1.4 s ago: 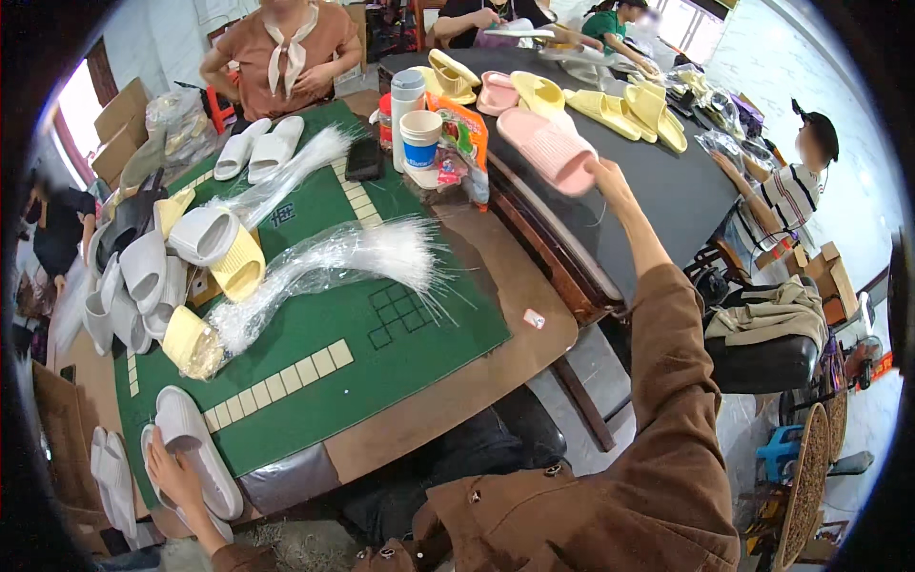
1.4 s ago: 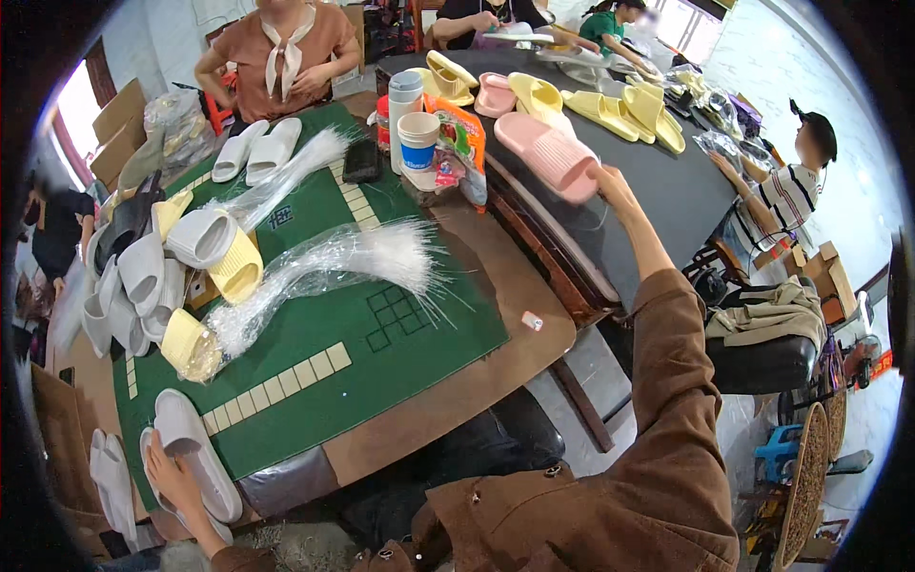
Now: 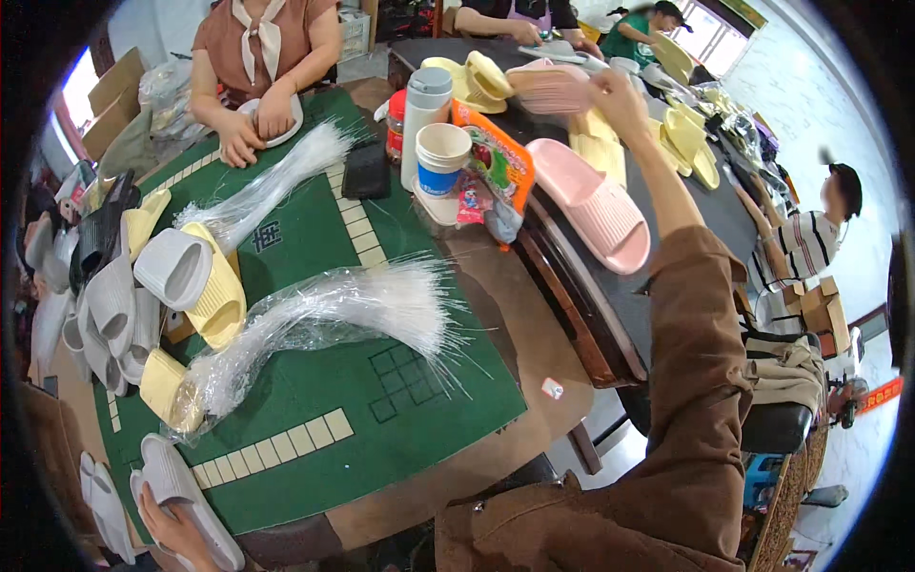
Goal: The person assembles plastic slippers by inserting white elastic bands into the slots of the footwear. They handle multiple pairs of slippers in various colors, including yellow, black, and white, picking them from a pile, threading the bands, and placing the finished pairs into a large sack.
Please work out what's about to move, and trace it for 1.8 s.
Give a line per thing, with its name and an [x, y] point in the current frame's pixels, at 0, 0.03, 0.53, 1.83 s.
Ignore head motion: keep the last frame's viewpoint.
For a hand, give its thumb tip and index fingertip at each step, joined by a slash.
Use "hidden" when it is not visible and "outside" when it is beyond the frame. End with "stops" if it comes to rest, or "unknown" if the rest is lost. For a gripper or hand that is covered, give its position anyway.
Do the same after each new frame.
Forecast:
pink slipper: [589, 204] [589, 204] [589, 204] [332, 478]
pink slipper: [550, 87] [560, 88] [603, 371] [515, 456]
left hand: [165, 510]/[141, 485] [165, 509]/[141, 484] [165, 504]/[138, 484] [510, 517]/[516, 500]
right hand: [584, 87]/[591, 83] [601, 86]/[606, 83] [578, 445]/[586, 441] [426, 478]/[408, 477]

